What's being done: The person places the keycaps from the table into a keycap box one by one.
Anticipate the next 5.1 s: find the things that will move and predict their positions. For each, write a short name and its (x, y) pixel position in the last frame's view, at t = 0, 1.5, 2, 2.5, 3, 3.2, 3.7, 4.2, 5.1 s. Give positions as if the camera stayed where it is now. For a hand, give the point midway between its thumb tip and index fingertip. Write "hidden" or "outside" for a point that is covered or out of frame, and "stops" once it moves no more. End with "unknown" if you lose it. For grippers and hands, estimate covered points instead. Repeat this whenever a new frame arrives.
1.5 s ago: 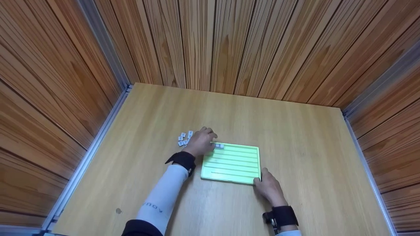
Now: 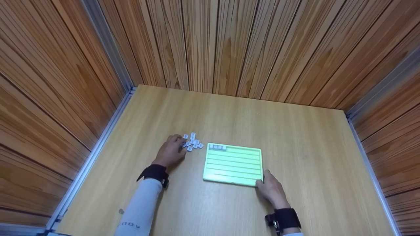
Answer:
small white keycap: (184, 145) hidden hidden hidden hidden (199, 142) (211, 142) hidden hidden
left hand: (189, 146) (190, 146) (192, 146) (192, 144) (200, 144) (206, 143) (217, 143) (229, 147) (233, 150)

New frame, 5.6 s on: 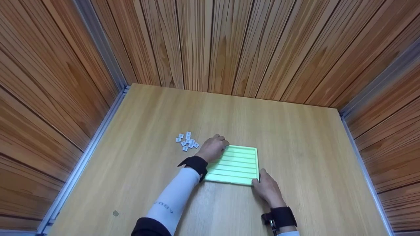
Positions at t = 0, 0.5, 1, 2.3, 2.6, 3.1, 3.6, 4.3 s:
left hand: (228, 148) (227, 148) (223, 145) (185, 140) (183, 141) (183, 143) (183, 141) (189, 141)

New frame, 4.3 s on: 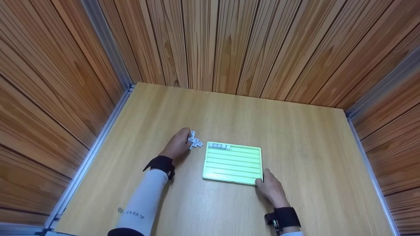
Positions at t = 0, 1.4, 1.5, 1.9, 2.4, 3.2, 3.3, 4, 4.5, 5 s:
small white keycap: hidden (221, 142) (223, 143) (231, 145) (234, 147) (233, 147) (233, 147) hidden hidden hidden
left hand: (193, 140) (226, 144) (228, 144) (235, 147) stops

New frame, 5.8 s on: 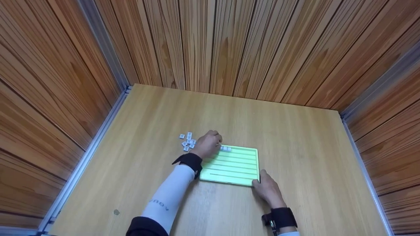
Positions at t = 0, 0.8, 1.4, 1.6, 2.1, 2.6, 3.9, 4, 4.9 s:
small white keycap: (182, 136) hidden hidden hidden hidden hidden (200, 135) (203, 136) (227, 141)
left hand: (223, 144) (196, 136) (188, 136) (187, 137) (190, 137) (189, 138) (205, 137) (207, 137) (233, 144)

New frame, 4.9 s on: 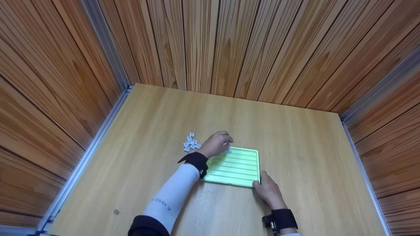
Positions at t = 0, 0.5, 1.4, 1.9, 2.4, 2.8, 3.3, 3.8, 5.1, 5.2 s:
small white keycap: (228, 142) (234, 147) (236, 150) hidden hidden hidden (234, 151) stops
left hand: (234, 145) (238, 149) (239, 151) (238, 151) (238, 152) (239, 151) (230, 144) (217, 139) (199, 135) (200, 135)

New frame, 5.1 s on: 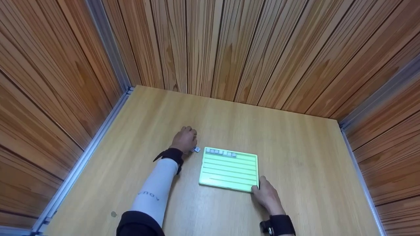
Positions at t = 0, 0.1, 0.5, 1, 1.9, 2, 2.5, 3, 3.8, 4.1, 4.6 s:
small white keycap: hidden hidden hidden hidden hidden hidden (202, 133) (205, 137) (215, 140) (222, 143) (231, 146)
left hand: (199, 138) (199, 138) (199, 139) (198, 140) (201, 137) (201, 137) (207, 135) (212, 137) (222, 142) (229, 144) (238, 149)

